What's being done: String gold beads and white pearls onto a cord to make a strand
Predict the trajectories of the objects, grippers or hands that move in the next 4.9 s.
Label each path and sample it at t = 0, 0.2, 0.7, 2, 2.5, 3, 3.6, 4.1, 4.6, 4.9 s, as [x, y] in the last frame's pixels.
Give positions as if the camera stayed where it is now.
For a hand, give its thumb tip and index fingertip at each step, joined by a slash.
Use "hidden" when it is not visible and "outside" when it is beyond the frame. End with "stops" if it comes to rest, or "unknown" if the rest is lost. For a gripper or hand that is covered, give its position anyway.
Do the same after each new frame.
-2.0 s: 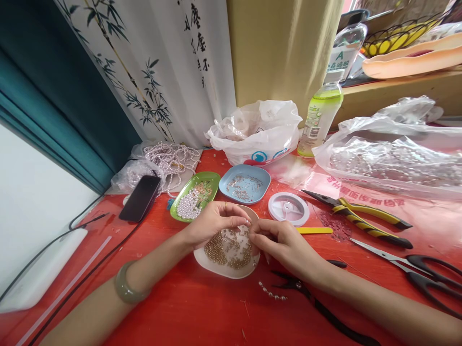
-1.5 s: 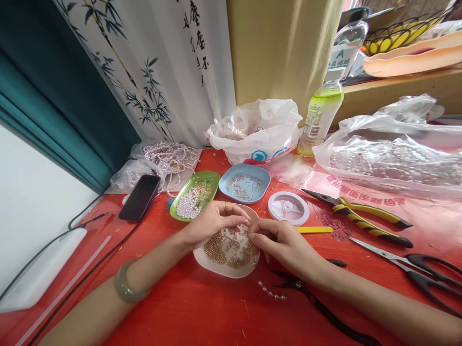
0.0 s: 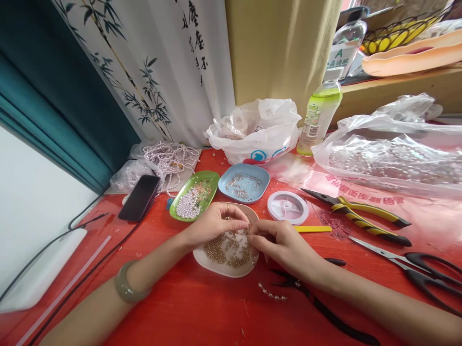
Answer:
cord strung with white pearls and gold beads: [271, 295] [271, 294] [271, 293] [274, 288] [285, 292] [288, 295] [286, 295] stops
white pearl bead: [248, 225] [249, 225] [249, 223] [260, 255] [269, 261] [270, 265] [269, 266] [268, 268] [262, 280] [264, 290]
right hand: [253, 238]/[255, 249] [253, 238]/[255, 250] [252, 237]/[253, 248] [251, 225]/[251, 234] [251, 226]/[250, 235] [252, 228]/[251, 237] [250, 228]/[250, 239] [251, 228]/[251, 239] [249, 227]/[249, 232] [247, 228]/[248, 234]

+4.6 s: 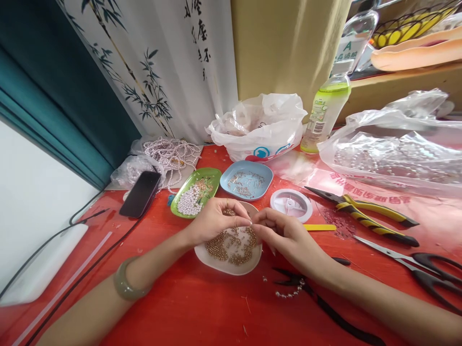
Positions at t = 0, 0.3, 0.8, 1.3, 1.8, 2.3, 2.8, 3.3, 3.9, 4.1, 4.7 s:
white pearl bead: [265, 279] [268, 289] hidden hidden hidden hidden hidden hidden hidden hidden hidden
left hand: [253, 224]/[248, 224] [253, 225]/[246, 226] [253, 225]/[246, 226] [249, 217]/[250, 218] [247, 238]/[249, 239] [247, 231]/[247, 232] [233, 238]/[240, 242] [245, 228]/[250, 231] [250, 221]/[252, 222] stops
right hand: [252, 225]/[252, 230] [250, 226]/[250, 232] [249, 232]/[253, 242] stops

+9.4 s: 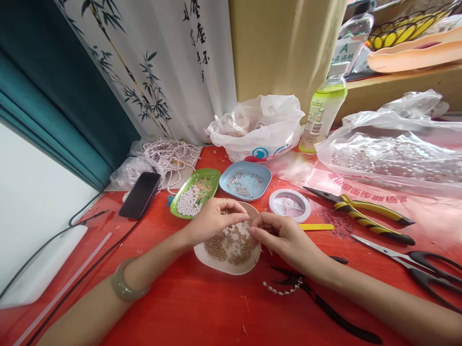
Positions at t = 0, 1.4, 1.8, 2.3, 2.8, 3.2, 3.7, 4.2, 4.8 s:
left hand: [248, 217]/[248, 220] [238, 244]/[244, 238] [237, 238]/[240, 242] [251, 222]/[250, 222] stops

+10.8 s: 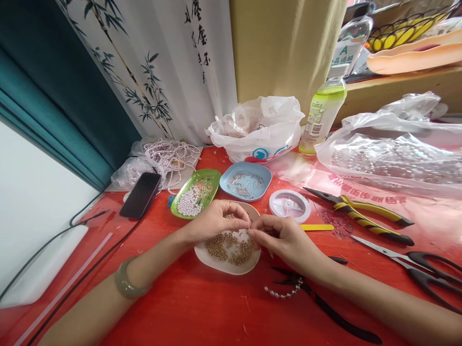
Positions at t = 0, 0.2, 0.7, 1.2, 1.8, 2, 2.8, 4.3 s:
cord strung with white pearls and gold beads: [284, 295] [283, 293] [283, 294] [280, 285] [276, 280] [276, 281] [276, 280] [270, 245]
left hand: [252, 225]/[248, 226] [251, 223]/[248, 224] [251, 224]/[248, 225] [248, 214]/[244, 214] [241, 205]/[239, 206] [249, 229]/[250, 230] [253, 248]/[250, 255] [242, 209]/[242, 211]
right hand: [248, 230]/[252, 242] [250, 227]/[253, 243] [249, 230]/[250, 243] [250, 233]/[249, 245] [251, 236]/[252, 247] [252, 235]/[252, 247] [252, 233]/[249, 244] [257, 221]/[259, 241]

